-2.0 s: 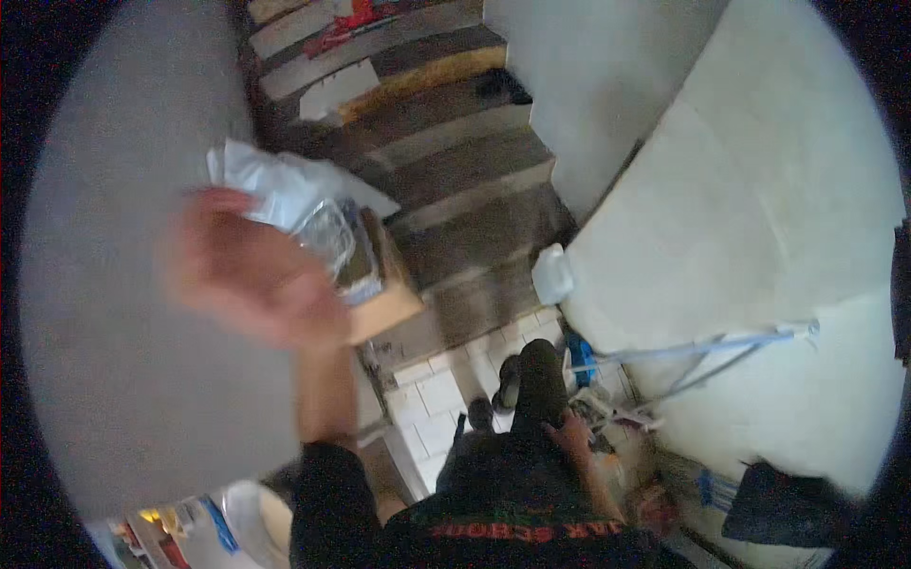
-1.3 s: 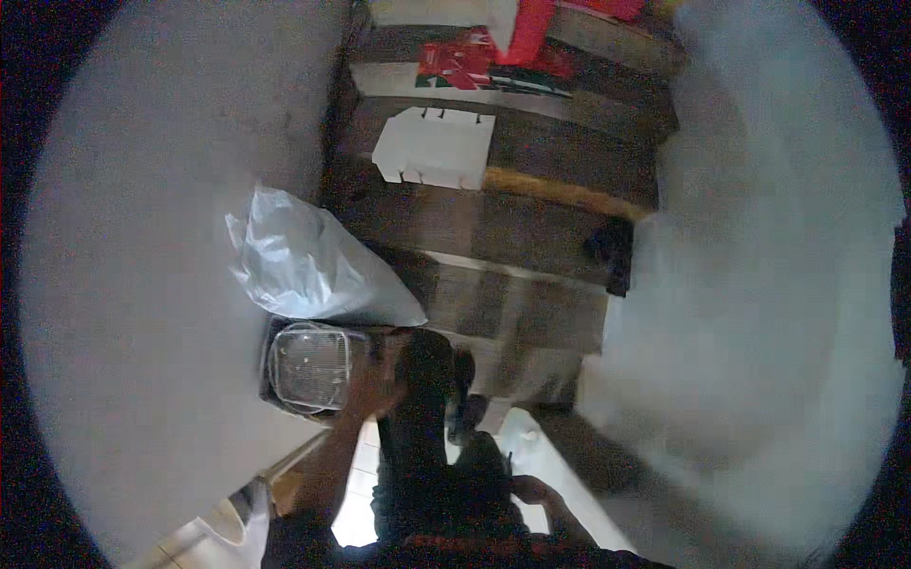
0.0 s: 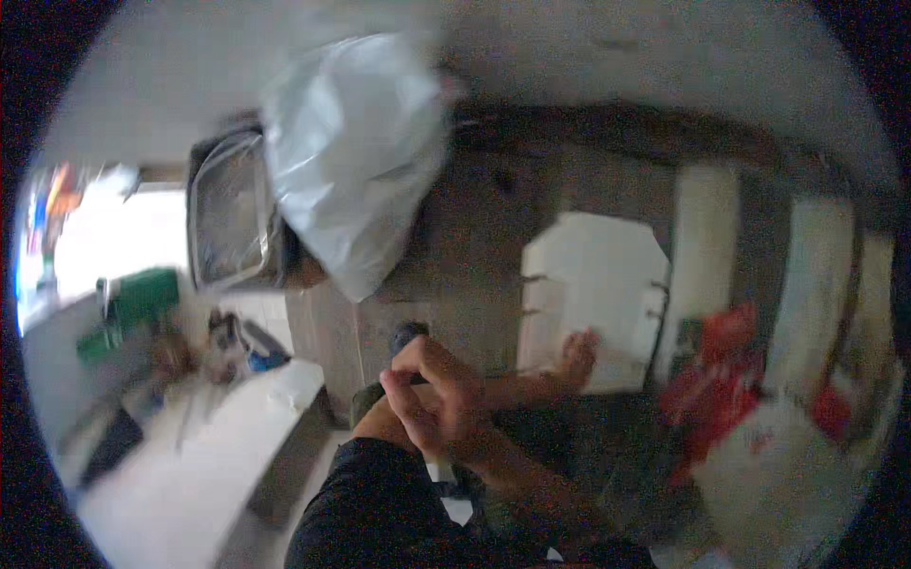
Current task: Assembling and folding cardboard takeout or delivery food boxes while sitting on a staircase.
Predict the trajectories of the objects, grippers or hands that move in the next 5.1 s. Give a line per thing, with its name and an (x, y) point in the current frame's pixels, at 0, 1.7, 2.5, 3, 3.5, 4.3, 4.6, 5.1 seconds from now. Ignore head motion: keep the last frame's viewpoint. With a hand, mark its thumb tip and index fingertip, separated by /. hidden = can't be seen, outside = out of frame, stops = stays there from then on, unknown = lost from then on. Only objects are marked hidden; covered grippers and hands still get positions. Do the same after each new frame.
red and white cardboard takeout box: (595, 302) (381, 318) (314, 390) (312, 385) (303, 372) (353, 402) (353, 387) (344, 386)
left hand: (584, 352)/(594, 334) (420, 559)/(413, 531) (310, 494)/(308, 468) (320, 479)/(316, 479) (324, 467)/(321, 468) (377, 434)/(361, 420) (374, 419)/(350, 409) (376, 412)/(346, 405)
right hand: (396, 377)/(404, 375) outside (351, 528)/(329, 516) (326, 511)/(316, 484) (337, 495)/(332, 484) (349, 520)/(333, 520) (338, 502)/(326, 505) (349, 498)/(343, 497)

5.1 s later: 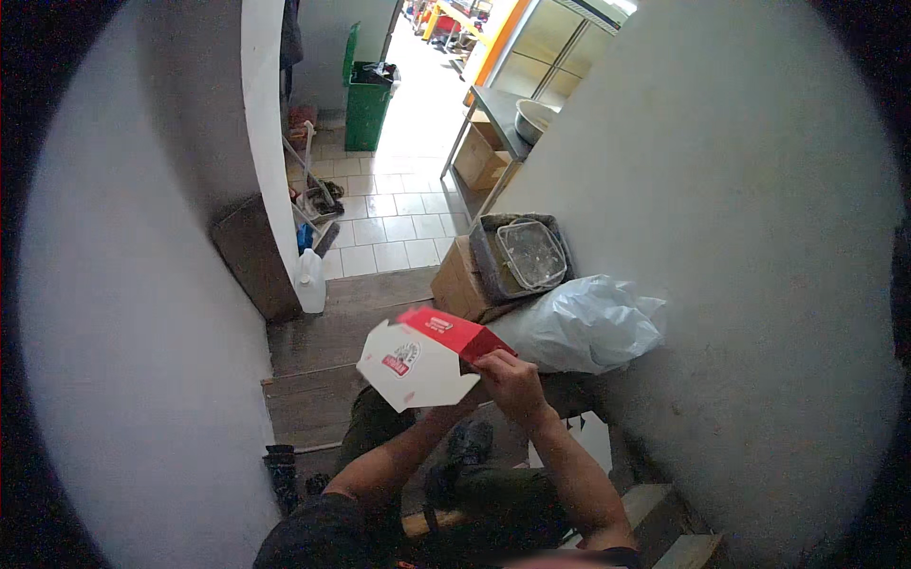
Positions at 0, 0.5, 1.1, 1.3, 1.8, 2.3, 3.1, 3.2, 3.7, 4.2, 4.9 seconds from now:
red and white cardboard takeout box: (430, 353) (459, 356) (534, 312) (528, 303) (477, 324) (469, 365) (471, 350) (472, 350) (474, 353) (476, 343) (448, 343)
left hand: (485, 385)/(489, 361) (474, 381)/(488, 355) (471, 379)/(488, 351) (477, 365)/(482, 343) (475, 354)/(481, 351) (476, 354)/(487, 355) (469, 353)/(486, 350) (468, 352)/(488, 350) (471, 354)/(492, 351) (487, 366)/(497, 359) (487, 375)/(493, 363)
right hand: (480, 371)/(482, 365) (508, 365)/(520, 349) (604, 342)/(582, 345) (610, 346)/(589, 331) (506, 375)/(498, 348) (496, 370)/(506, 337) (488, 378)/(494, 358) (491, 373)/(497, 356) (494, 374)/(506, 366) (497, 368)/(504, 361) (531, 354)/(534, 353)

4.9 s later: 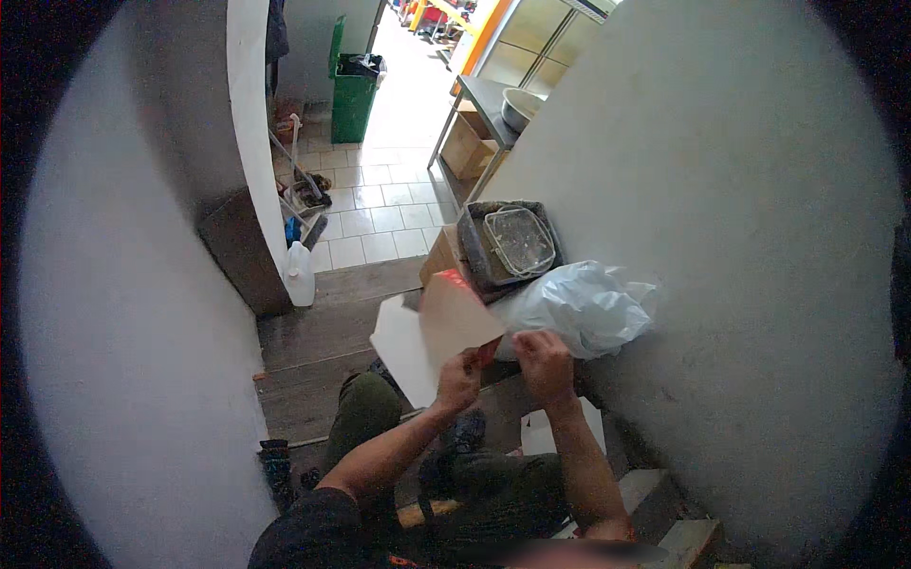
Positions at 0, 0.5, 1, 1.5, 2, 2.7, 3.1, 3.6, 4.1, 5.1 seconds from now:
red and white cardboard takeout box: (438, 330) (440, 339) (470, 335) (695, 413) hidden outside outside outside outside outside
left hand: (478, 361)/(484, 349) (476, 357)/(480, 346) (487, 353)/(488, 340) (567, 415)/(579, 420) outside outside outside outside outside (510, 367)/(505, 333)
right hand: (521, 338)/(524, 338) (473, 351)/(482, 351) (482, 365)/(481, 345) (638, 476)/(666, 447) unknown

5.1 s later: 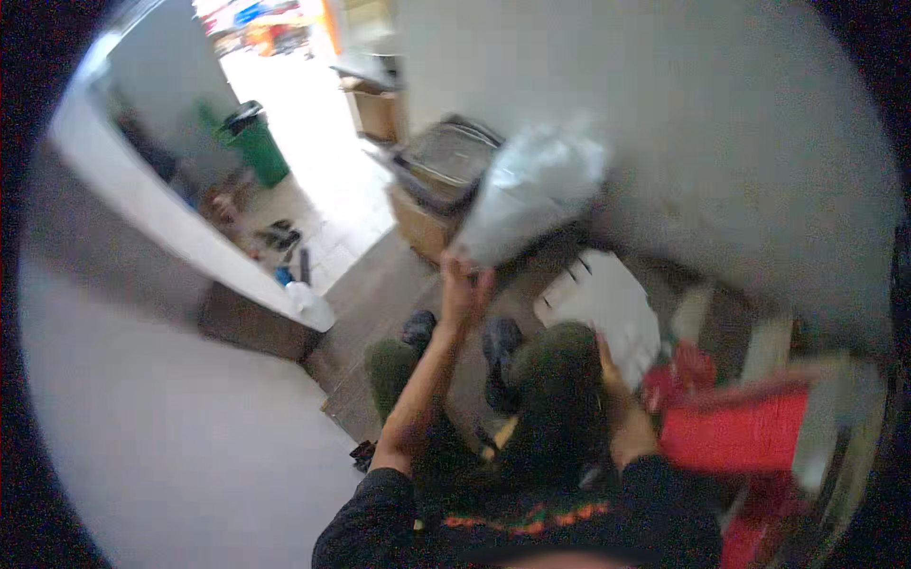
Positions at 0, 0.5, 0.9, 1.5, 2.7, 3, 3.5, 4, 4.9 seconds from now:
red and white cardboard takeout box: (605, 306) (599, 310) (603, 309) (420, 196) (401, 268) (401, 268) (401, 268) (401, 268) (374, 237)
left hand: (481, 264)/(458, 238) (483, 292)/(462, 266) (475, 293)/(453, 267) (417, 250)/(454, 244) (462, 296)/(433, 302) (435, 303)/(418, 296) (423, 305)/(412, 307) (394, 313)/(388, 317) (364, 290)/(350, 292)
right hand: (577, 339)/(586, 316) (608, 348)/(618, 333) (625, 328)/(636, 318) (473, 291)/(461, 263) (485, 334)/(478, 308) (513, 329)/(495, 300) (550, 300)/(526, 272) (462, 252)/(460, 254) (436, 261)/(436, 267)

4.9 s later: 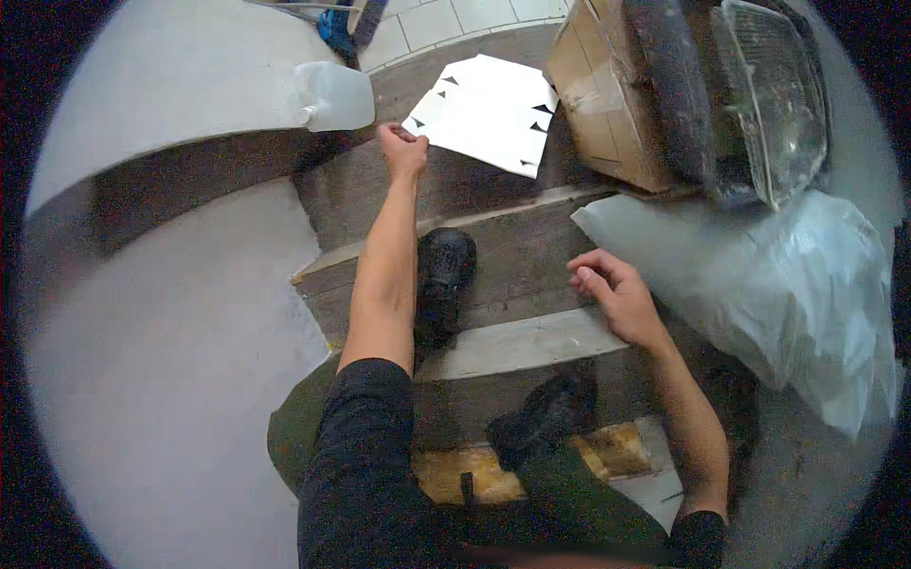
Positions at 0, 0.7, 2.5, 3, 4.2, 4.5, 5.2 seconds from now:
red and white cardboard takeout box: (484, 114) outside outside outside outside outside outside
left hand: (426, 136)/(399, 126) (590, 490)/(590, 456) (525, 513)/(536, 487) (520, 406)/(517, 391) (501, 523)/(522, 507) (483, 525)/(508, 495) (478, 538)/(512, 537)
right hand: (581, 272)/(571, 269) outside/(720, 560) outside outside outside (495, 568)/outside outside

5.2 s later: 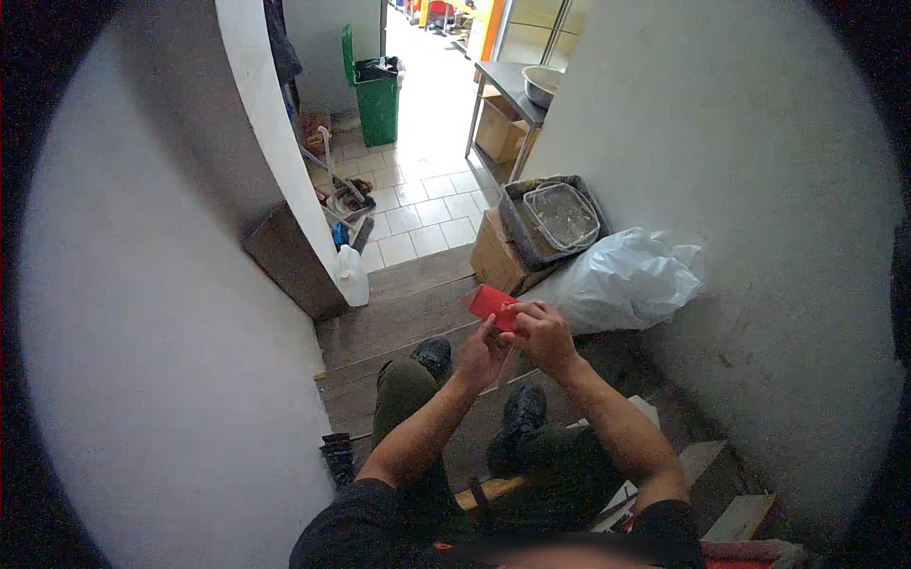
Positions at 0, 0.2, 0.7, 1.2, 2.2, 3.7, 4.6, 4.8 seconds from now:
red and white cardboard takeout box: (497, 310) (509, 322) (470, 319) (500, 317) hidden outside outside outside
left hand: (492, 318)/(505, 312) (521, 335)/(522, 328) (512, 336)/(512, 331) (517, 332)/(515, 329) outside outside (744, 505)/(782, 439) (653, 373)/(650, 311)

